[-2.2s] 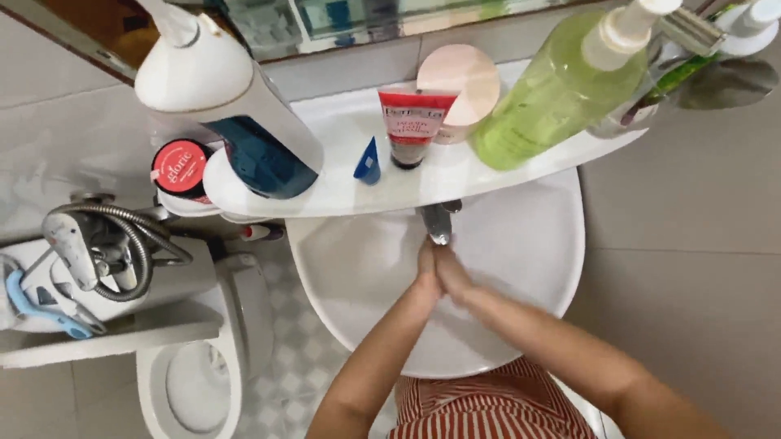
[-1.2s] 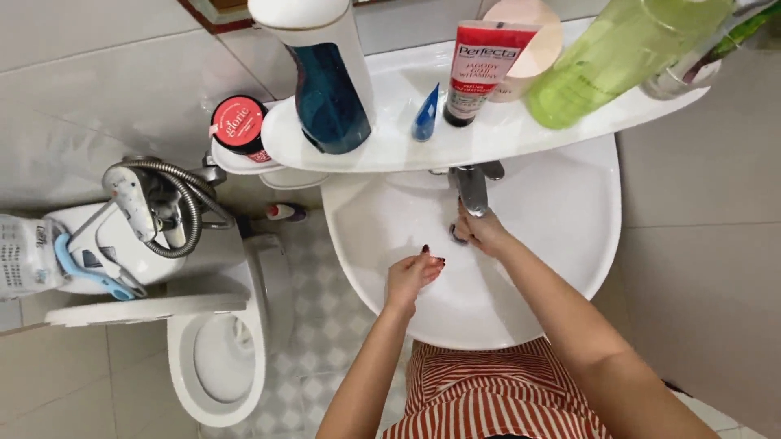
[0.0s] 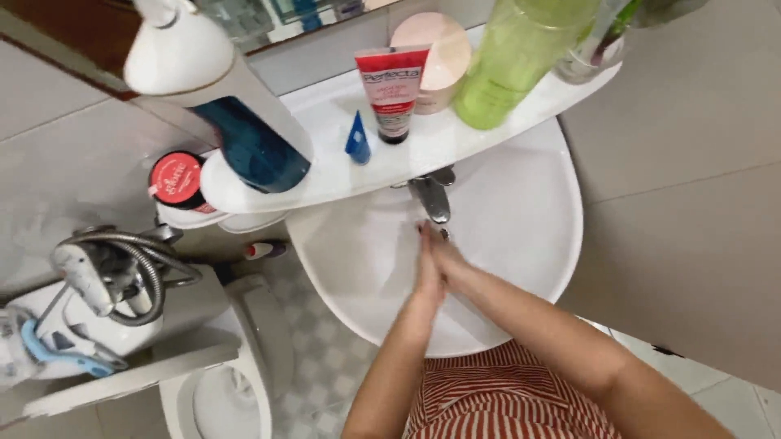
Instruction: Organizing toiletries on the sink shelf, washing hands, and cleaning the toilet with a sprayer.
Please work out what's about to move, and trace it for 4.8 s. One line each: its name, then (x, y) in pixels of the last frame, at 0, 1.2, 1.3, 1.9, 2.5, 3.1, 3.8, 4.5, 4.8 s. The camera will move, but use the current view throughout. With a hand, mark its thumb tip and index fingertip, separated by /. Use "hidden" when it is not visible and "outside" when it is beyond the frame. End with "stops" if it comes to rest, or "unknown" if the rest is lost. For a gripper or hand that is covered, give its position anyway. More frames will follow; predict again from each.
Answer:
left hand: (443, 239)/(434, 227) (453, 204)/(454, 213) (452, 200)/(459, 213) (422, 213)/(436, 194) (404, 280)/(414, 264) (372, 329)/(386, 306) (375, 349)/(388, 325) (364, 343)/(370, 328) (374, 334)/(381, 319)
right hand: (432, 228)/(426, 230) (467, 221)/(456, 217) (472, 223)/(455, 225) (443, 224)/(436, 223) (468, 278)/(455, 273) (455, 199)/(443, 188) (460, 270)/(445, 255) (415, 227)/(407, 223) (414, 219)/(414, 228)

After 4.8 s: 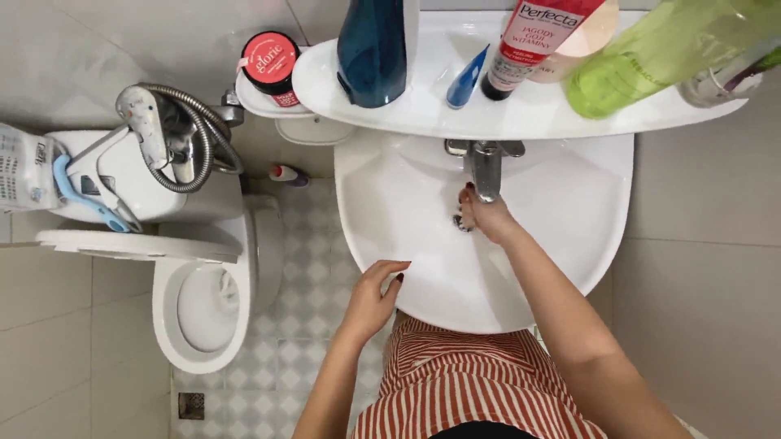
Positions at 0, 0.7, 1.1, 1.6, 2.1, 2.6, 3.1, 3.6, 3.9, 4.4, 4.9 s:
left hand: (400, 276)/(411, 265) (514, 198)/(510, 214) (455, 234)/(475, 222) (417, 278)/(442, 262) (390, 328)/(403, 286) outside outside outside outside outside outside
right hand: (464, 188)/(461, 197) (547, 200)/(529, 161) (541, 209)/(521, 188) (505, 295)/(505, 274) (497, 328)/(465, 292) (445, 362)/(430, 336) (243, 303)/(210, 288) (121, 210)/(128, 209) (108, 189)/(108, 185) (108, 186)/(123, 183) (112, 185)/(126, 182)

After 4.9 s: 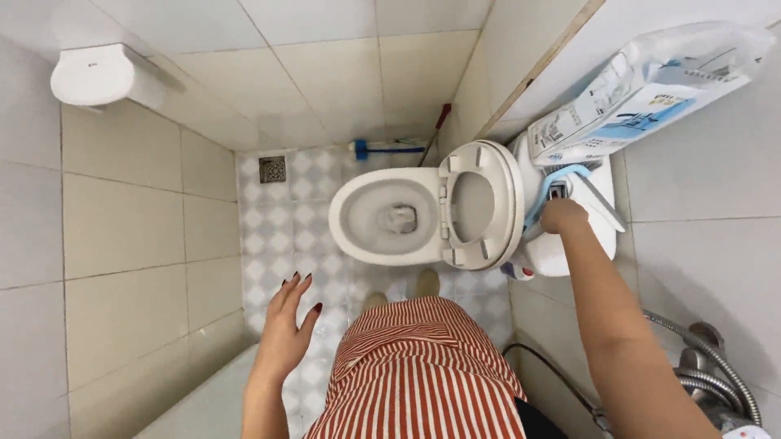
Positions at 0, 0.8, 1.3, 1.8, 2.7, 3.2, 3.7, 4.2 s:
white toilet seat: (472, 206) (472, 206) (465, 211) (467, 198) (408, 208) (399, 208) stops
chrome bidet sprayer: outside outside outside outside hidden hidden (431, 312) (407, 305)
left hand: (315, 309)/(309, 278) (292, 328)/(287, 297) (261, 341)/(258, 312) (316, 308)/(320, 281) (374, 222)/(371, 205) (342, 232)/(350, 210) (351, 237)/(346, 214) (352, 246)/(352, 221)
right hand: (553, 223)/(551, 226) (547, 220)/(550, 222) (515, 242)/(518, 216) (469, 237)/(482, 213) (563, 414)/(565, 419) (638, 431)/(645, 431) (420, 321)/(429, 320) (397, 311)/(409, 313)

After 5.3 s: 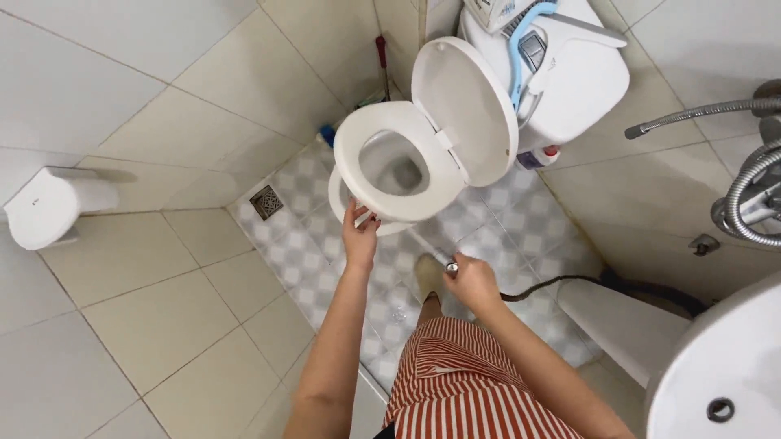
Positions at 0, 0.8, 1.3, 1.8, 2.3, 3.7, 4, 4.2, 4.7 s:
white toilet seat: (395, 162) (397, 159) (396, 161) (395, 163) (399, 158) (454, 116) stops
chrome bidet sprayer: (450, 266) (455, 205) (485, 244) (437, 263) (497, 259) hidden (736, 253) stops
left hand: (373, 221)/(352, 199) (364, 202)/(357, 189) (362, 210)/(355, 193) (368, 214)/(348, 196) (379, 207)/(356, 188) (414, 277)/(411, 257) (401, 288)/(400, 272) (409, 264)/(408, 263) (515, 299)/(514, 295)
right hand: (446, 273)/(457, 267) (453, 219)/(466, 219) (480, 256)/(494, 257) (432, 271)/(441, 264) (487, 270)/(501, 262) (694, 259)/(714, 247) (675, 242)/(675, 243) (661, 302)/(657, 300) outside

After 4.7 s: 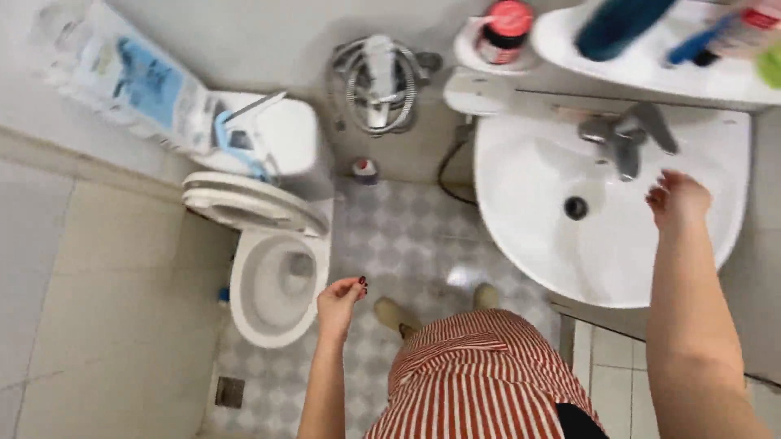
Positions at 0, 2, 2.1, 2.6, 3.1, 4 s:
chrome faucet lever: (652, 126) (652, 126) (652, 126) (676, 120) (707, 155) hidden
left hand: (360, 282)/(359, 280) (592, 189)/(591, 191) (622, 183)/(618, 188) (590, 207)/(597, 200) (420, 319)/(409, 291) outside
right hand: (671, 175)/(666, 169) (616, 190)/(611, 187) (627, 189)/(624, 186) (679, 157)/(678, 148) (556, 251)/(558, 247) (319, 315)/(311, 304)

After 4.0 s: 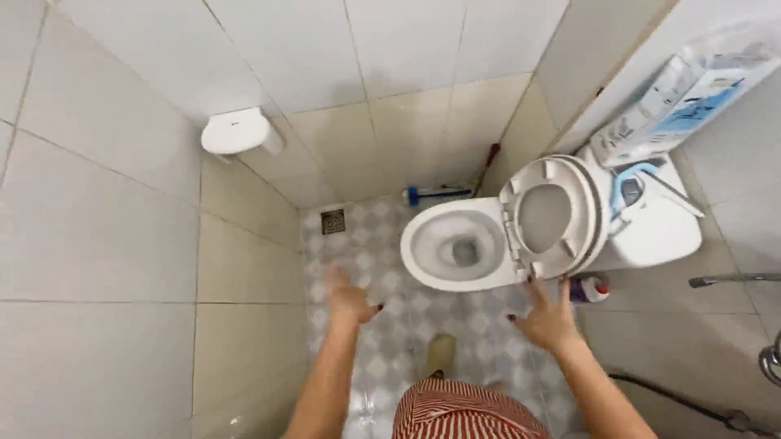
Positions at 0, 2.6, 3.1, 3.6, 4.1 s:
blue brush and white squeegee: (624, 189) (629, 185) (676, 179) (366, 249) (308, 304)
left hand: (391, 284)/(385, 270) (612, 225)/(605, 206) (660, 228)/(640, 214) (382, 288)/(382, 289) (342, 329)/(338, 328)
right hand: (507, 321)/(507, 306) (665, 399)/(648, 384) (678, 376)/(665, 350) (579, 304)/(567, 282) (589, 247)/(560, 223)

